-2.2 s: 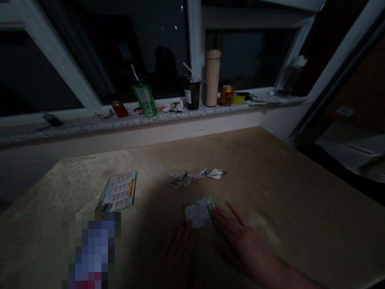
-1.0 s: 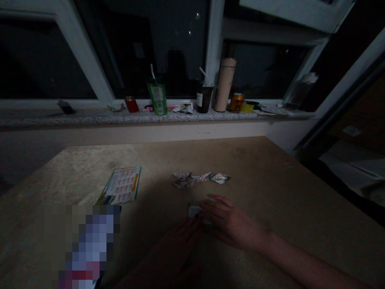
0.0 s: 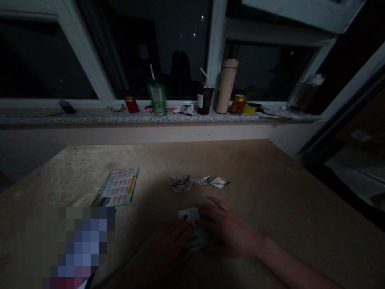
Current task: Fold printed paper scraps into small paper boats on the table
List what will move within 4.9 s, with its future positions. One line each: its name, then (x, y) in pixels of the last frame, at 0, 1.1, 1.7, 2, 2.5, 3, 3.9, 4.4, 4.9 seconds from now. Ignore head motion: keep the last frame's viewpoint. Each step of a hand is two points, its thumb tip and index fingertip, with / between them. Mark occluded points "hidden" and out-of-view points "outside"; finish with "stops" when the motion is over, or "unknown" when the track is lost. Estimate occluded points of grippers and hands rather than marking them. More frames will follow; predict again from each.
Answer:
green and white printed paper scrap: (194, 227) (197, 226) (194, 222) stops
left hand: (186, 250)/(194, 232) (184, 279)/(196, 228) (182, 282)/(194, 235) (183, 285)/(193, 235) (179, 278)/(192, 233) (180, 256)/(191, 225) (182, 258)/(191, 224) (183, 258)/(191, 224) (184, 261)/(192, 224)
right hand: (205, 256)/(196, 226) (205, 243)/(205, 242) (200, 216)/(202, 221) (198, 213)/(201, 217) (198, 212)/(198, 213) (198, 209)/(196, 209) (198, 209)/(196, 207) (198, 209)/(201, 204) (199, 209)/(201, 204)

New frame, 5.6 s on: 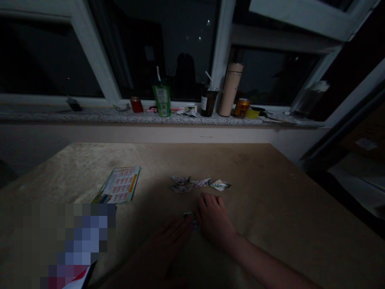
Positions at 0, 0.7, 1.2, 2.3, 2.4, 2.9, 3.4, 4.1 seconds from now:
left hand: (186, 282)/(194, 227) (190, 288)/(197, 228) (187, 283)/(197, 228) (189, 288)/(192, 232) outside/(191, 232) outside/(194, 233) (190, 282)/(191, 236) (184, 275)/(194, 234)
right hand: (198, 209)/(198, 207) (212, 271)/(196, 227) (215, 255)/(200, 226) (212, 246)/(201, 231) (212, 247)/(200, 231) (209, 268)/(194, 230) (197, 272)/(190, 231) (208, 256)/(197, 226)

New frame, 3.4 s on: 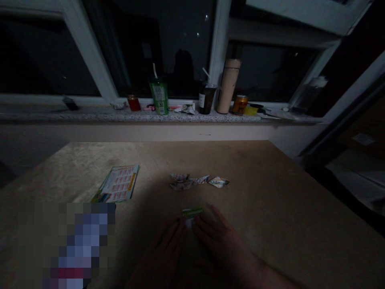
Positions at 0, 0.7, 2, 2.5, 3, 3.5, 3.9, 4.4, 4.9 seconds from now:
left hand: (189, 276)/(190, 232) (183, 270)/(193, 229) (179, 227)/(186, 211) (175, 234)/(195, 224) (180, 244)/(199, 238) (181, 239)/(196, 221) (180, 251)/(194, 225) (180, 260)/(196, 230) (182, 267)/(197, 229)
right hand: (196, 266)/(189, 227) (207, 250)/(195, 223) (208, 231)/(199, 223) (204, 240)/(196, 233) (202, 245)/(195, 240) (209, 237)/(207, 236) (210, 242)/(209, 235) (208, 235)/(201, 226) (207, 238)/(200, 231)

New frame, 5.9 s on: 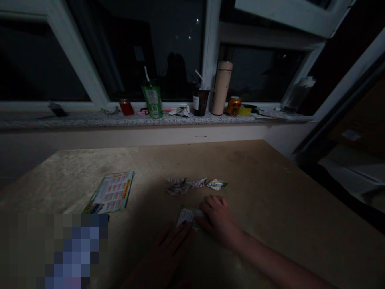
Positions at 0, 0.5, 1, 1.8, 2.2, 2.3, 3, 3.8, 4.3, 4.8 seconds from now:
left hand: (185, 277)/(198, 233) (186, 278)/(196, 234) (187, 278)/(199, 234) (191, 281)/(200, 231) (191, 284)/(197, 233) (194, 285)/(197, 232) (194, 288)/(198, 233) outside/(199, 233) outside/(199, 234) outside/(198, 235)
right hand: (197, 217)/(201, 214) (198, 217)/(201, 215) (197, 217)/(201, 214) (196, 218)/(200, 213) (197, 235)/(191, 225) (198, 248)/(191, 227) (200, 269)/(193, 231) (207, 259)/(201, 226) (209, 254)/(204, 225) (212, 243)/(206, 220)

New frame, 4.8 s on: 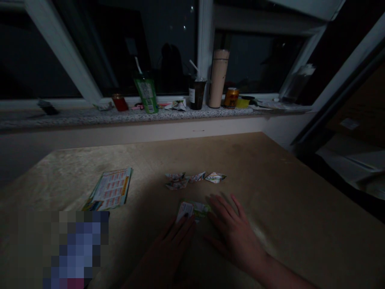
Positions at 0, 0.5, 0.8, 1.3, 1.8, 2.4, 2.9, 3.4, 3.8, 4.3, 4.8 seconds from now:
green and white printed paper scrap: (193, 212) (192, 211) (192, 212) (191, 212) (190, 213) (191, 217) (192, 225) (196, 229) (197, 224) (198, 227) (199, 230)
left hand: (193, 284)/(197, 227) (194, 281)/(197, 226) (190, 278)/(195, 227) (188, 287)/(195, 230) (183, 251)/(193, 226) (182, 242)/(192, 227) (184, 238)/(193, 233) (183, 237)/(191, 235) (179, 233)/(187, 227) (182, 236)/(191, 228) (183, 237)/(193, 228)
right hand: (211, 234)/(205, 213) (210, 237)/(201, 214) (209, 239)/(198, 217) (208, 236)/(198, 218) (208, 232)/(196, 218) (205, 229)/(196, 222) (202, 239)/(198, 236) (208, 234)/(198, 225) (204, 229)/(208, 236) (207, 220)/(213, 233) (207, 222)/(211, 229)

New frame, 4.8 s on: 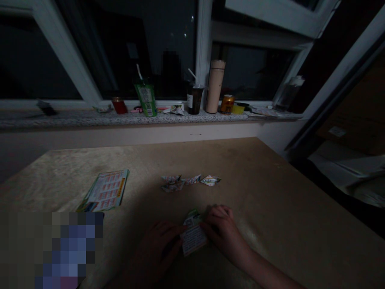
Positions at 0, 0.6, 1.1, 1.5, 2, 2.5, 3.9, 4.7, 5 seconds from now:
green and white printed paper scrap: (193, 233) (194, 234) (195, 234) (195, 234) (194, 231) (195, 225) (191, 223) (189, 220) (189, 220)
left hand: (178, 240)/(188, 230) (177, 240)/(188, 231) (177, 248)/(192, 234) (180, 257)/(191, 236) (181, 247)/(189, 233) (180, 233)/(189, 232) (177, 246)/(184, 218) (186, 281)/(197, 243) (188, 284)/(198, 245)
right hand: (202, 224)/(206, 232) (202, 227)/(206, 233) (200, 263)/(196, 233) (201, 262)/(196, 233) (199, 265)/(196, 232) (196, 241)/(195, 232) (191, 228)/(190, 222) (192, 224)/(181, 212) (192, 224)/(180, 213)

